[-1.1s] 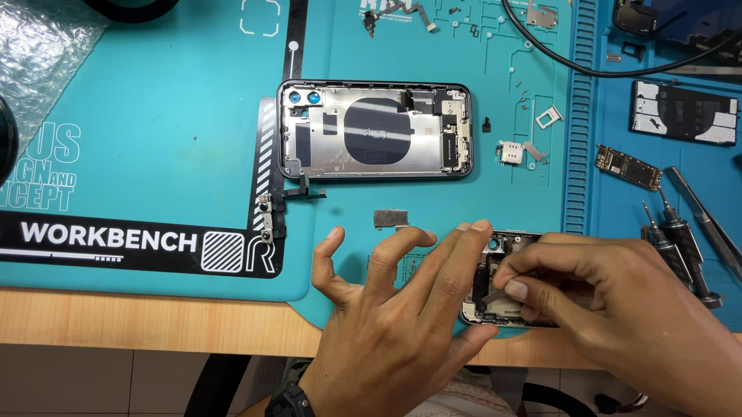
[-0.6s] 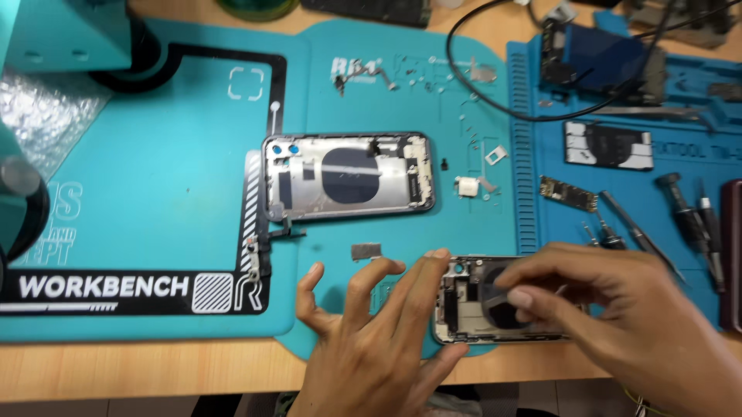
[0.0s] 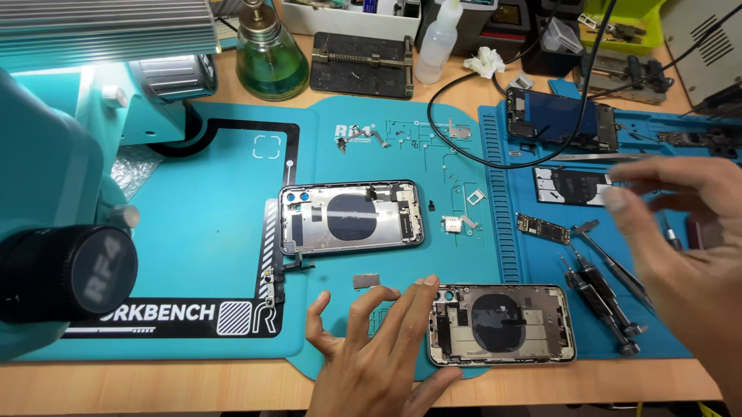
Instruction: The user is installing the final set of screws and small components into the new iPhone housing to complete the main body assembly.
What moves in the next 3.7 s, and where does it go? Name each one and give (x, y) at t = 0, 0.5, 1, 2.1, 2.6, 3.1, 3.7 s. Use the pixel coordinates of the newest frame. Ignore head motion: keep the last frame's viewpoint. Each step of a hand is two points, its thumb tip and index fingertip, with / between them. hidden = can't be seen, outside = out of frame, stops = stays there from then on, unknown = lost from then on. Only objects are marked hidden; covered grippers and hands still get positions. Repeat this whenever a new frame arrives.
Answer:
translucent squeeze bottle with needle tip: (437, 46) (439, 43) (546, 296) (549, 300) outside (618, 31) (467, 40)
left hand: (466, 372)/(430, 288) (462, 386)/(430, 290) (449, 360)/(422, 284) (454, 360)/(426, 284) (452, 370)/(425, 289) stops
right hand: (598, 196)/(610, 163) (431, 61)/(449, 44) (576, 325)/(537, 273) (586, 319)/(558, 278) (721, 105)/outside (553, 83)/(623, 13) (472, 120)/(527, 55)

